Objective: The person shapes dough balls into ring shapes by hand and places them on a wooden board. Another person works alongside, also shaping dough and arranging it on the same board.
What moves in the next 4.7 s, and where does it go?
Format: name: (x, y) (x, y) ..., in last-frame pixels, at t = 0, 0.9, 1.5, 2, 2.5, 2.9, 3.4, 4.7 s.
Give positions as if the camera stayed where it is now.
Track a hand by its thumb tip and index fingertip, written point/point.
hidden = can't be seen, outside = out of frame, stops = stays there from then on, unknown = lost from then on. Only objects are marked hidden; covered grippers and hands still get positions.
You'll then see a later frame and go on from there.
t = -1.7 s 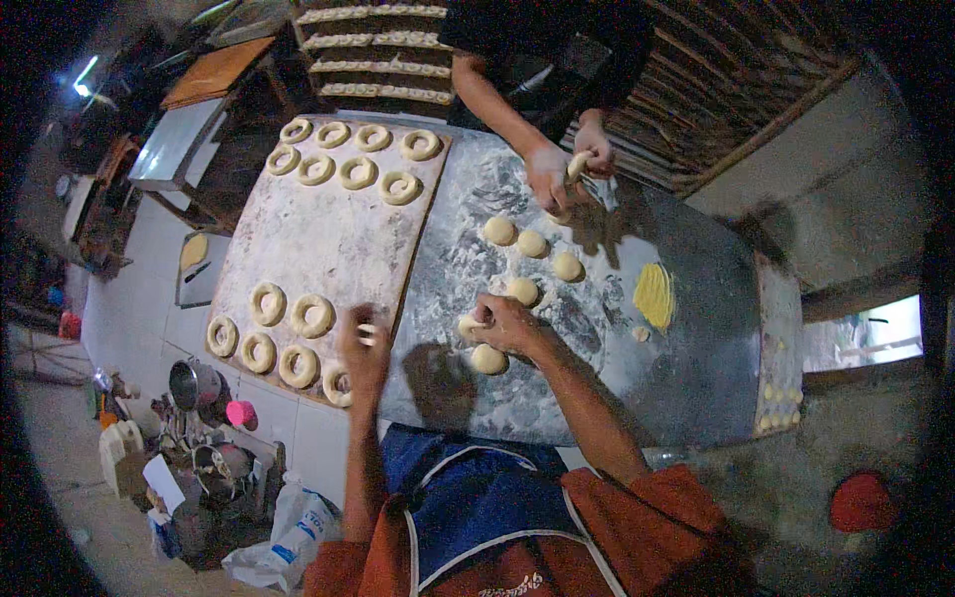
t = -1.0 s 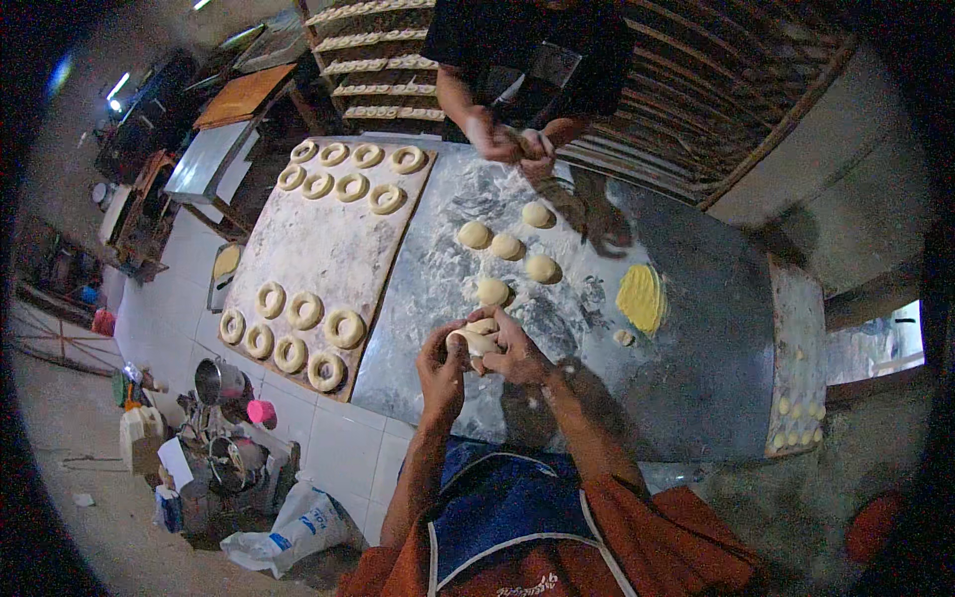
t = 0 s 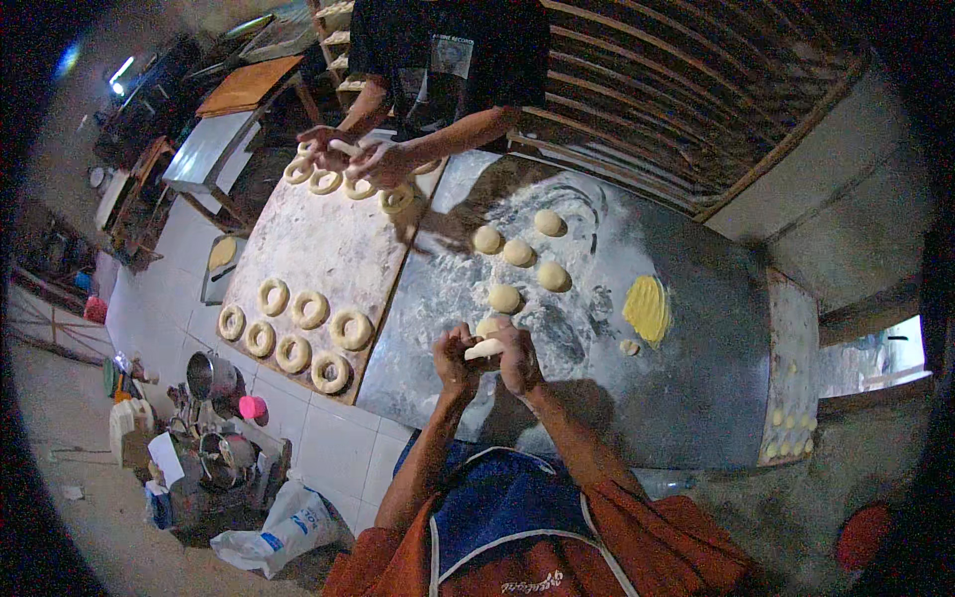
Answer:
pale dough piece: (483, 349) (372, 351) (309, 325) (252, 315) (249, 285) (246, 285) stops
pale dough piece: (504, 298) (504, 298) (504, 298) (504, 298) (504, 298) (504, 298) (503, 339) (536, 360)
left hand: (454, 323)/(466, 338) (356, 335)/(368, 347) (303, 309)/(310, 323) (248, 306)/(259, 319) (232, 291)/(233, 289) (245, 282)/(241, 279) (243, 278)/(233, 270) (526, 352)/(528, 344)
right hand: (484, 327)/(479, 337) (372, 342)/(386, 348) (310, 318)/(332, 329) (244, 303)/(269, 315) (261, 288)/(272, 240) (379, 323)/(387, 294) (514, 348)/(530, 338) (529, 374)/(552, 326)

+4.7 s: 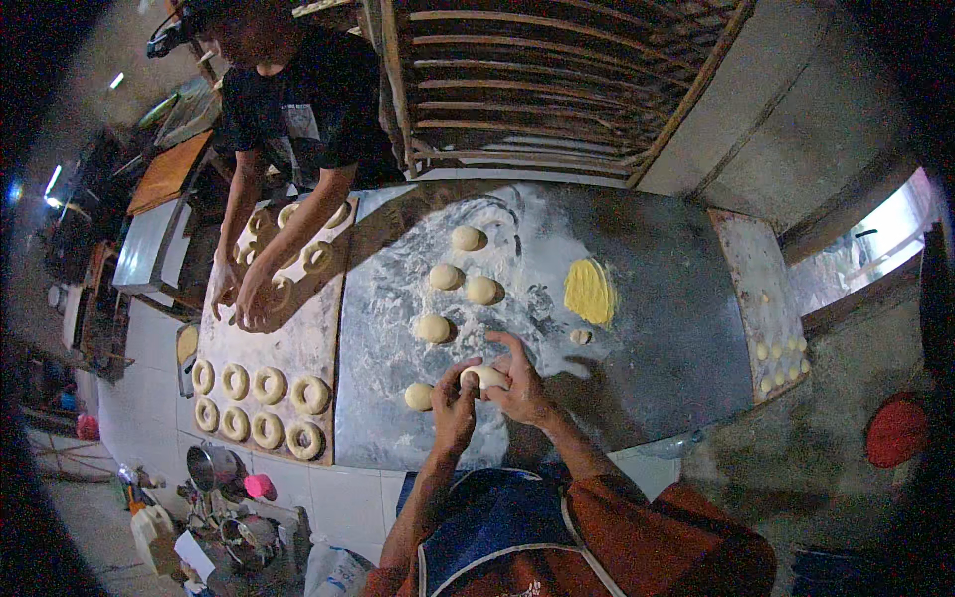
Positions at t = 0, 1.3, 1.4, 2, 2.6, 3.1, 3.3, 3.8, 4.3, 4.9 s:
pale dough piece: (483, 379) (460, 394) (461, 393) (405, 392) (315, 337) (324, 341) (315, 340) stops
pale dough piece: (434, 328) (434, 328) (434, 328) (434, 328) (434, 328) (439, 327) (436, 329) (434, 340) (477, 368) (476, 369)
left hand: (472, 374)/(474, 365) (447, 378)/(453, 379) (447, 377)/(450, 380) (385, 367)/(395, 383) (296, 333)/(300, 343) (316, 333)/(308, 323) (310, 332)/(298, 322) (431, 349)/(433, 337) (467, 365)/(457, 345) (447, 354)/(458, 357)
right hand: (481, 394)/(491, 342) (462, 373)/(467, 395) (462, 371)/(467, 398) (394, 386)/(414, 391) (312, 348)/(325, 322) (455, 329)/(461, 311) (450, 330)/(461, 319) (443, 352)/(458, 328) (485, 373)/(476, 344) (485, 352)/(481, 357)

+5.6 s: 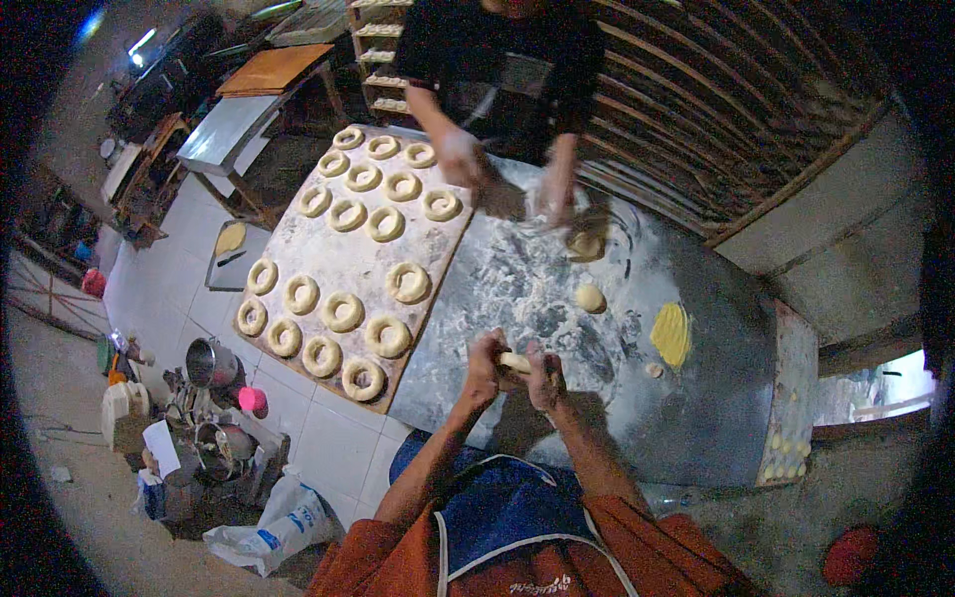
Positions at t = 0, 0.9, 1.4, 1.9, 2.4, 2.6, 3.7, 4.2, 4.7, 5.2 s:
pale dough piece: (515, 363) (409, 321) (367, 272) (377, 272) (366, 265) stops
pale dough piece: (505, 374) (505, 374) (505, 374) (502, 375) (499, 375) (515, 427) (589, 405) (575, 401) (540, 386) (504, 373)
left hand: (489, 330)/(498, 345) (388, 288)/(397, 304) (338, 247)/(349, 266) (371, 259)/(363, 254) (394, 276)/(386, 264) (428, 324)/(424, 310) (579, 401)/(581, 391) (565, 384)/(547, 372) (538, 362)/(535, 374) (486, 340)/(494, 360)
right hand: (526, 341)/(516, 366) (413, 299)/(421, 324) (357, 269)/(368, 272) (474, 341)/(490, 318) (504, 387)/(518, 374) (513, 433)/(519, 420) (580, 418)/(598, 387) (604, 381)/(580, 403) (535, 388)/(538, 376) (511, 352)/(506, 377)

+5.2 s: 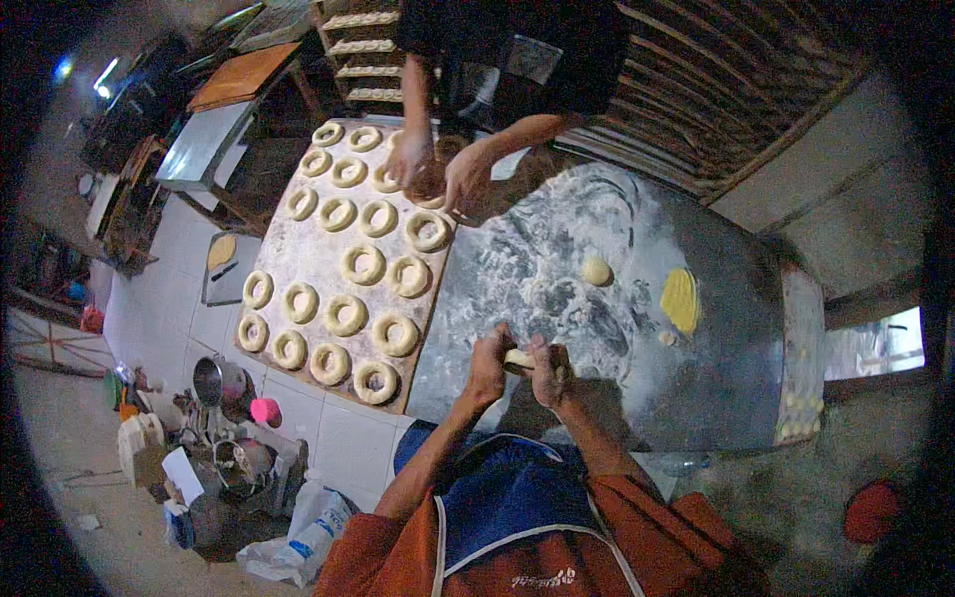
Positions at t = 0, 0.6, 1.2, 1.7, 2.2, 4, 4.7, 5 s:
pale dough piece: (519, 360) (418, 326) (318, 252) stops
pale dough piece: (595, 270) (595, 270) (595, 270) (595, 270) (584, 284) hidden (417, 315) (360, 297)
left hand: (496, 327)/(507, 346) (408, 306)/(409, 314) (304, 251)/(304, 256) (315, 249)/(310, 245) (498, 289)/(492, 270) (513, 311)/(500, 316) (399, 290)/(406, 303) (339, 278)/(350, 289)
right hand: (523, 337)/(520, 362) (410, 313)/(431, 333) (319, 258)/(329, 232) (552, 298)/(563, 275) (587, 285)/(602, 277) (518, 302)/(513, 320) (423, 297)/(425, 309) (365, 298)/(368, 279)

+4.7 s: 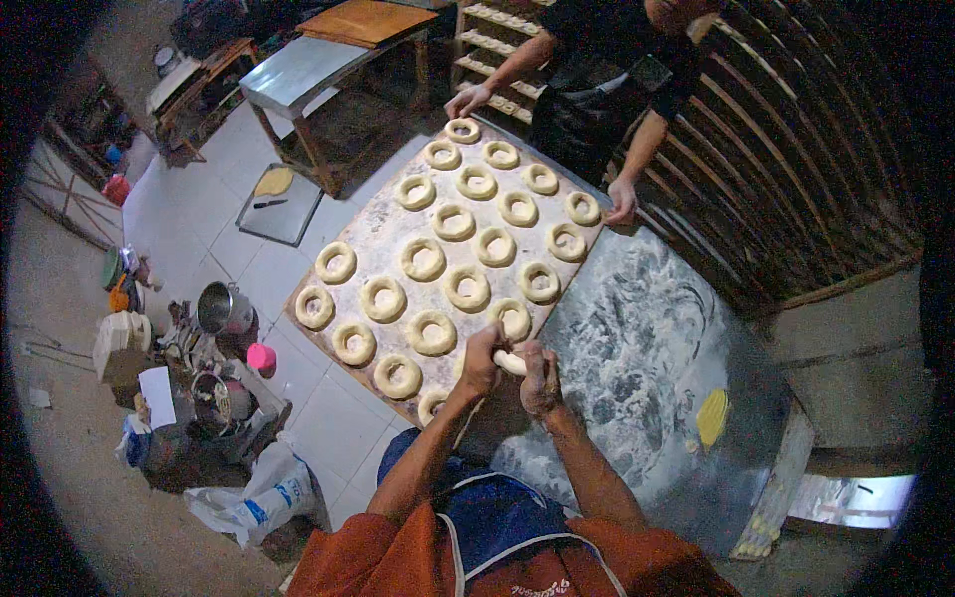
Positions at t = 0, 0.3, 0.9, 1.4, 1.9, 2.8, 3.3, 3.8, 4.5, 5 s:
pale dough piece: (510, 363) (457, 322) (380, 235) (382, 234) hidden hidden hidden hidden hidden hidden
floured wooden board: (780, 485) (780, 485) (780, 485) (780, 485) (780, 485) (770, 481) (773, 486) (777, 484) (616, 359) (461, 259)
pale dough piece: hidden hidden hidden hidden hidden (762, 544) (764, 548) (754, 557) (706, 487) (486, 411)
pale dough piece: hidden hidden hidden hidden hidden (751, 538) (755, 543) (750, 546) (656, 492) (427, 378)
left hand: (501, 332)/(499, 344) (442, 294)/(447, 309) (354, 222)/(361, 240) (378, 227)/(371, 218) (486, 376)/(479, 364) (498, 476)/(494, 461) (482, 482)/(480, 473) (433, 503)/(427, 495) (423, 458)/(436, 446) (309, 302)/(316, 287)
right hand: (523, 348)/(510, 355) (461, 325)/(467, 305) (384, 238)/(392, 239) (482, 376)/(491, 351) (568, 449)/(570, 442) (723, 529)/(721, 535) (738, 537)/(735, 535) (723, 527)/(729, 523) (544, 510)/(551, 503) (325, 379)/(326, 371)

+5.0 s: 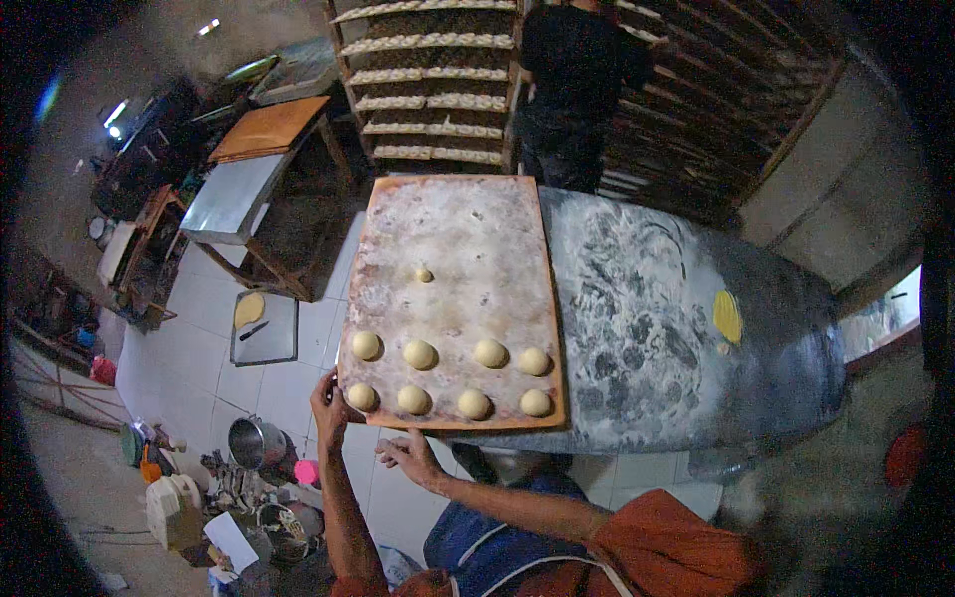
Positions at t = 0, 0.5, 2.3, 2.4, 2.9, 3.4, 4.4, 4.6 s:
pale dough piece: (536, 401) (515, 402) (685, 373) (692, 375) (702, 368) (687, 373) (613, 390) (599, 391)
pale dough piece: (473, 404) (463, 399) (641, 370) stops
left hand: (341, 388)/(340, 374) (458, 411)/(451, 392) (656, 403)/(651, 385) (667, 391)/(662, 378) (677, 371)/(669, 367) (661, 369)/(650, 365) (593, 371)/(597, 382) (583, 371)/(585, 382)
right hand: (385, 448)/(382, 442) (512, 416)/(519, 396) (668, 386)/(677, 369) (674, 390)/(676, 375) (687, 384)/(689, 351) (682, 353)/(668, 371) (630, 367)/(615, 385) (612, 373)/(596, 392)

